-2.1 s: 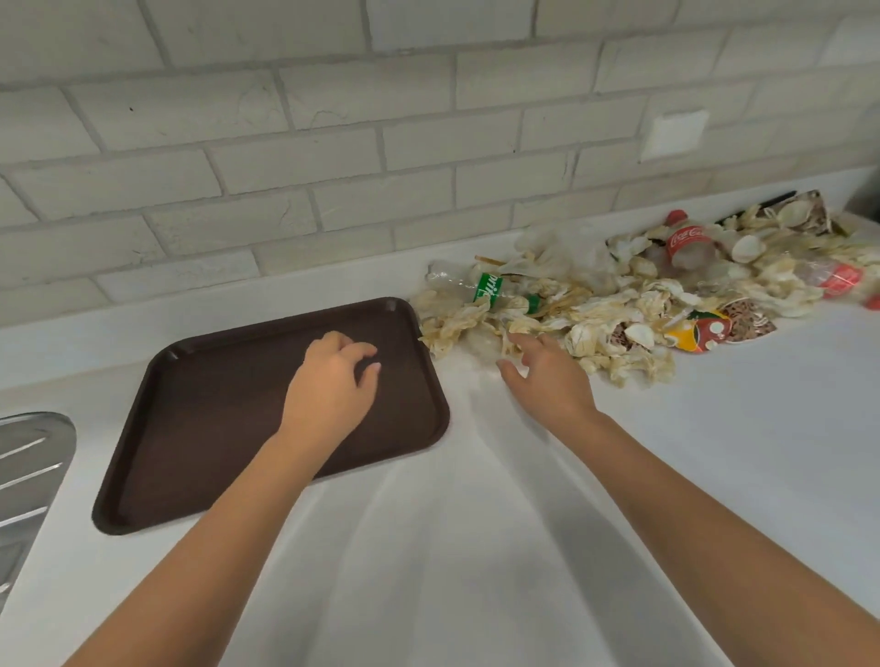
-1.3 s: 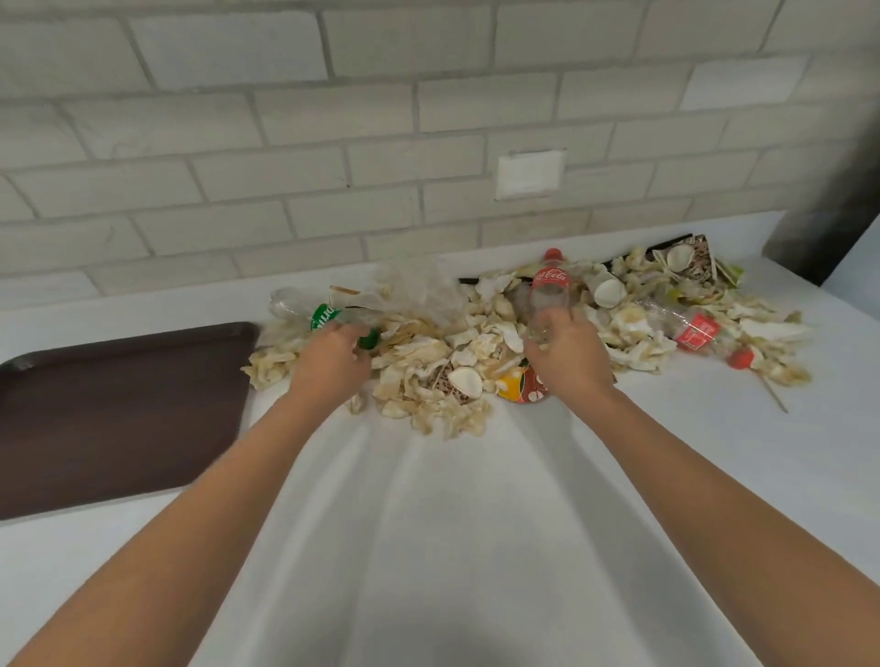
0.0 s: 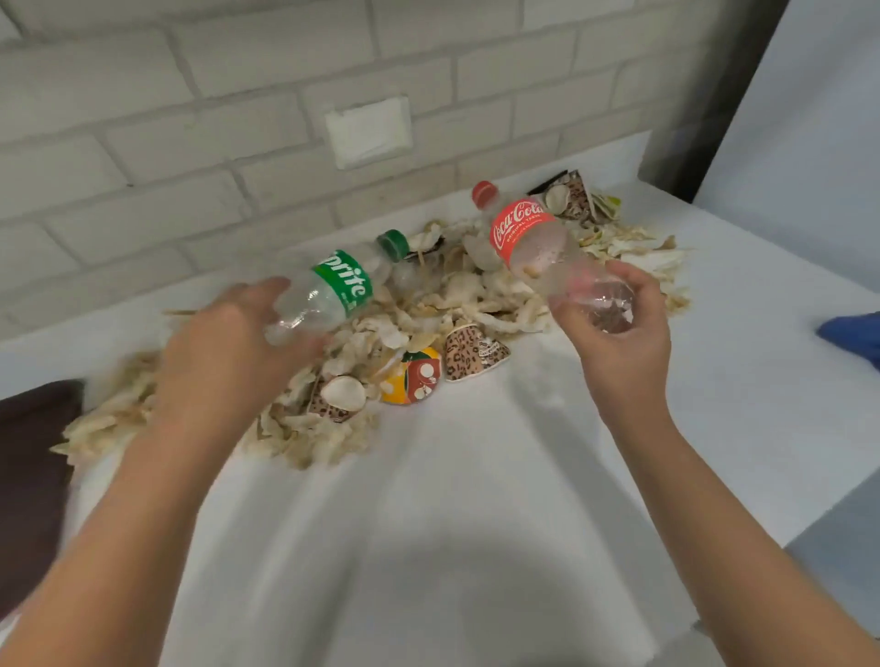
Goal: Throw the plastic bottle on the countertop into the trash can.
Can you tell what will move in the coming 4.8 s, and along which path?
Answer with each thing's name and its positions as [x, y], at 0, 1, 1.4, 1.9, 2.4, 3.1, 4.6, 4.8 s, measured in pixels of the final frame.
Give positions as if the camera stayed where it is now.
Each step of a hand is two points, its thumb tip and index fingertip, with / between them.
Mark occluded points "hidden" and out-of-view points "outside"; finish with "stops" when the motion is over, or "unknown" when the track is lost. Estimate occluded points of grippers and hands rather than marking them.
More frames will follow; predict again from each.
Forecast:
Sprite plastic bottle: [337, 286] [865, 592] [760, 572] [740, 582] stops
Coca-Cola plastic bottle: [547, 253] outside [870, 605] [811, 593] hidden hidden hidden hidden
Coca-Cola plastic bottle: [577, 277] [577, 277] [577, 277] [577, 277] [577, 277] [560, 268] outside outside
leopard-print paper cup: [472, 352] [472, 352] [472, 352] [472, 352] [472, 352] [472, 352] [751, 386] outside
left hand: [335, 334]/[298, 274] outside [828, 568]/[786, 548] [800, 580]/[776, 561] outside [527, 291]/[531, 292] [796, 377]/[737, 361] outside
right hand: [553, 295]/[604, 262] outside [871, 596]/outside [814, 588]/[827, 578] outside [599, 265]/[586, 249] outside outside

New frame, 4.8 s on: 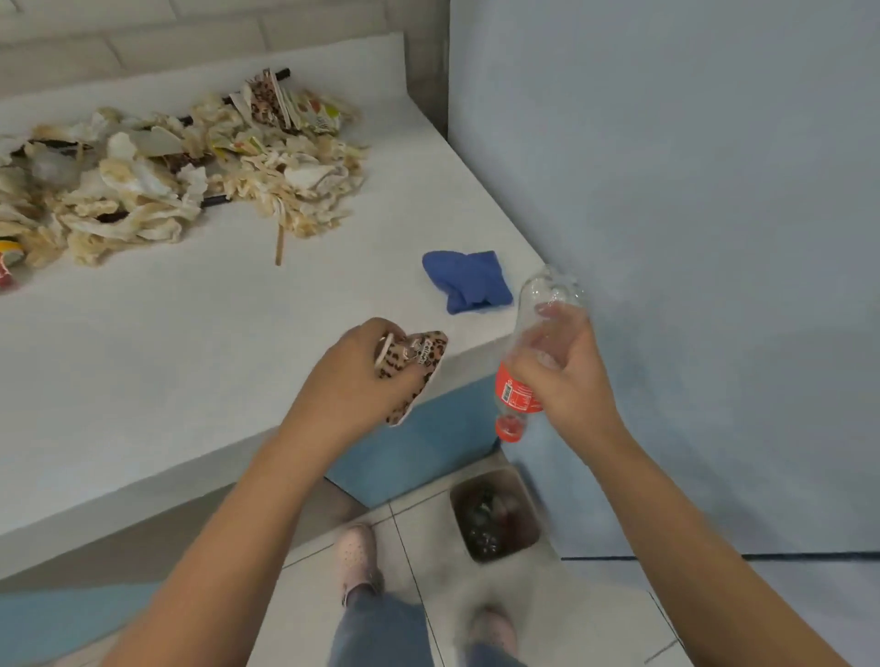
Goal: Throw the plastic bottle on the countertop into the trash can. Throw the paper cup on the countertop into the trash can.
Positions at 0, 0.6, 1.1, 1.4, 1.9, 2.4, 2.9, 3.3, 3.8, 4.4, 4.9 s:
Coca-Cola plastic bottle: [533, 351] [547, 493] [505, 497] hidden hidden hidden hidden hidden hidden hidden hidden
leopard-print paper cup: [410, 363] [477, 508] [475, 499] hidden hidden hidden hidden hidden hidden hidden hidden
fruit-print paper cup: [233, 142] [233, 142] [233, 142] [233, 142] [233, 142] [225, 133] [218, 125] [212, 118] [181, 84] [333, 224] [500, 422]
fruit-print paper cup: [320, 113] [320, 113] [320, 113] [320, 113] [320, 113] [320, 113] [320, 113] [311, 110] [316, 94] [443, 250] [555, 454]
left hand: [424, 359]/[411, 332] [486, 502]/[471, 495] [486, 515]/[473, 497] [474, 488]/[471, 479] [370, 364]/[375, 351] [175, 203]/[180, 193] [217, 140]/[227, 128] [238, 139]/[238, 141] [190, 74]/[176, 70] [344, 211]/[345, 228] [502, 412]/[493, 405]
right hand: [507, 360]/[533, 313] [520, 501]/[543, 481] [505, 527]/[519, 487] [491, 497]/[506, 464] [396, 332]/[400, 304] [254, 136]/[245, 102] [291, 119]/[295, 74] [301, 113]/[307, 107] [308, 65]/[320, 84] [442, 214]/[438, 225] [575, 431]/[572, 441]

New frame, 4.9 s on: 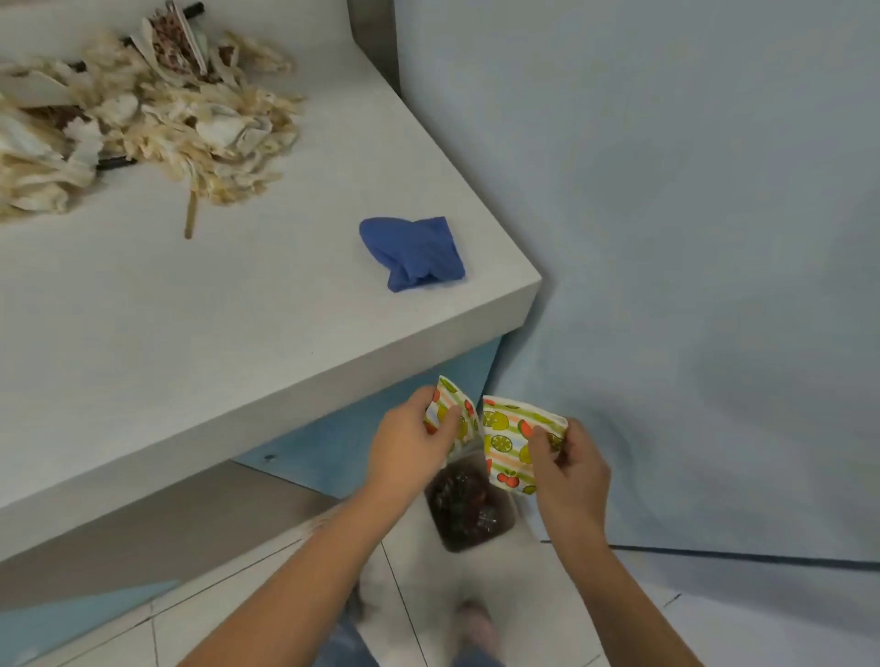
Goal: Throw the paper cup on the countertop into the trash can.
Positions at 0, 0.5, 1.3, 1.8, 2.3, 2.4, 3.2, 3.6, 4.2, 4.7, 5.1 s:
fruit-print paper cup: [452, 414] [446, 472] [388, 455] hidden hidden hidden hidden hidden hidden hidden hidden
fruit-print paper cup: [520, 444] [494, 506] [472, 494] [472, 494] [472, 494] [472, 494] [472, 494] [472, 494] [472, 494] hidden hidden
stained white paper cup: hidden hidden hidden hidden outside outside outside outside [424, 443] [448, 490] hidden
leopard-print paper cup: [172, 41] [172, 41] [172, 41] [172, 41] [170, 36] [177, 49] [212, 22] [263, 145] [505, 465] [484, 498] [455, 495]
left hand: [456, 402]/[448, 394] [446, 468]/[436, 462] [287, 317]/[299, 296] [13, 61]/[15, 40] [91, 28]/[103, 6] [109, 32]/[121, 9] outside [98, 98]/[84, 74] [411, 451]/[415, 425] [457, 494]/[437, 478] [448, 465]/[448, 460]
right hand: [537, 421]/[534, 432] [500, 489]/[507, 488] [392, 323]/[387, 333] [128, 28]/[138, 35] outside/[190, 18] [161, 14]/[188, 31] outside [244, 111]/[238, 106] [516, 453]/[500, 449] [489, 487]/[489, 488] [487, 465]/[482, 466]

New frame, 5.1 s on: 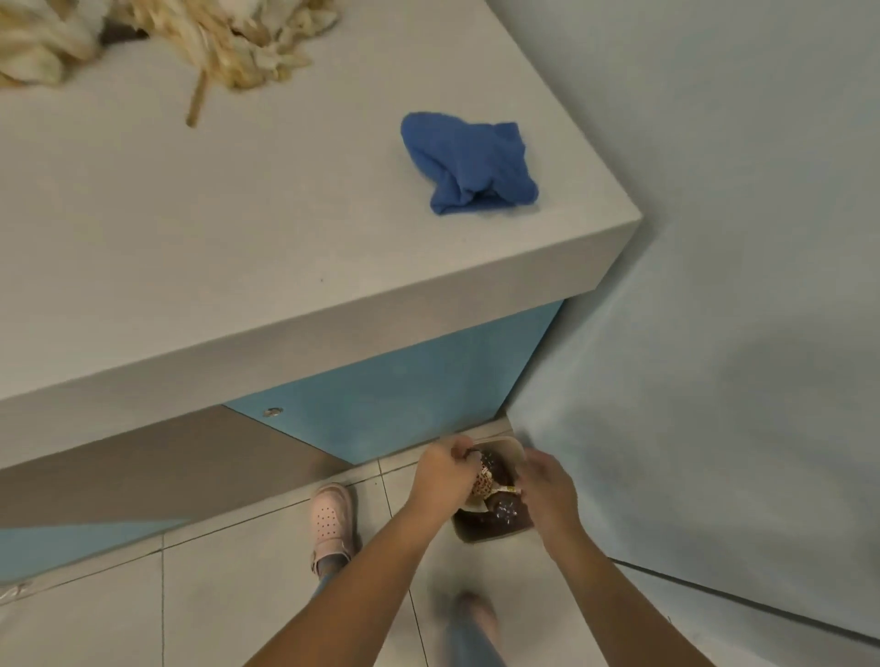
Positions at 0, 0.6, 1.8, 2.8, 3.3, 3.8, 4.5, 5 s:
white paper cup: outside outside outside outside [258, 65] [486, 427] [461, 468] [409, 522]
leopard-print paper cup: hidden hidden outside outside [411, 11] [550, 427] [482, 475] [482, 475]
left hand: [476, 448]/[475, 443] outside/[261, 20] outside outside [298, 132]/[297, 109] [484, 447]/[480, 428] [465, 479]/[457, 472] [378, 355]/[392, 339]
right hand: [520, 455]/[514, 455] outside outside outside [489, 20]/[455, 15] [576, 421]/[561, 413] [503, 474]/[514, 470] [433, 310]/[426, 344]

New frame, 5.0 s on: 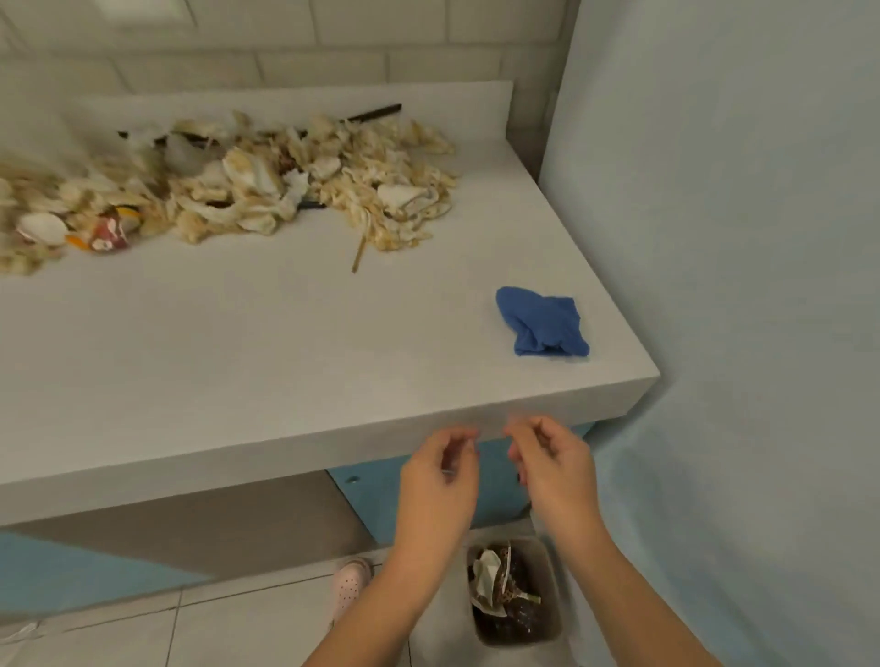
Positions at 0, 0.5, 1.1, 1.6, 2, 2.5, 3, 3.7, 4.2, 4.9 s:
white paper cup: [401, 197] [401, 197] [387, 193] [390, 167] [379, 132] [312, 129] [332, 149] [315, 150] [334, 153] [522, 332]
leopard-print paper cup: hidden hidden [250, 124] hidden hidden hidden [280, 135] [222, 107] [223, 77] [454, 338]
left hand: [470, 445]/[483, 435] [306, 226]/[323, 221] [256, 156]/[268, 158] [328, 175]/[339, 164] [323, 152]/[318, 160] [208, 129]/[211, 133] [269, 148]/[285, 127] [238, 67]/[241, 105] [218, 62]/[230, 79] [453, 316]/[464, 311]
right hand: [511, 418]/[504, 441] [389, 184]/[388, 183] [370, 206]/[393, 190] [384, 180]/[395, 165] [363, 144]/[381, 127] [293, 144]/[313, 125] [307, 162]/[331, 141] [289, 164]/[312, 147] [292, 158]/[338, 148] [504, 325]/[499, 329]

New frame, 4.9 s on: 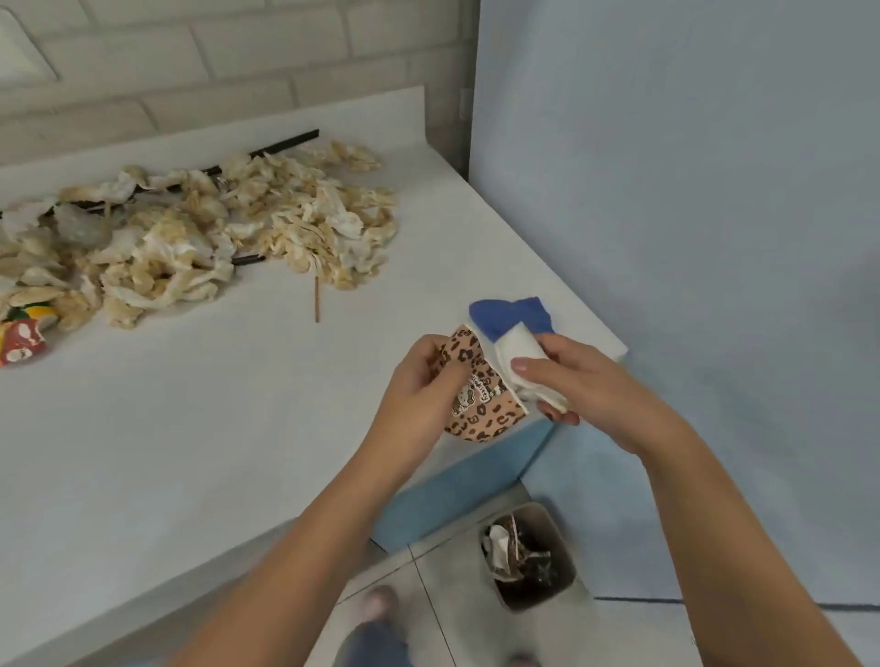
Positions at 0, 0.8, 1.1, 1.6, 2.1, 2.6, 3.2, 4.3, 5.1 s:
white paper cup: [528, 363] [559, 538] [539, 548] stops
leopard-print paper cup: [476, 389] [530, 557] [532, 573] [535, 598] stops
leopard-print paper cup: outside outside outside outside outside outside outside outside [476, 455]
yellow, red and green paper cup: [23, 334] [23, 334] [23, 334] [23, 334] [23, 334] [23, 334] [21, 335] [96, 295] [556, 470]
left hand: [464, 364]/[473, 357] [527, 539]/[518, 532] [526, 544]/[521, 557] [514, 504]/[524, 502] [155, 464]/[172, 453] outside outside outside [485, 457]/[482, 438]
right hand: [512, 362]/[505, 364] [549, 543]/[557, 534] [550, 557]/[559, 534] [519, 492]/[519, 497] [191, 411]/[183, 406] [22, 351]/[51, 345] [5, 323]/[45, 335] [65, 274]/[87, 250] [555, 460]/[533, 425]

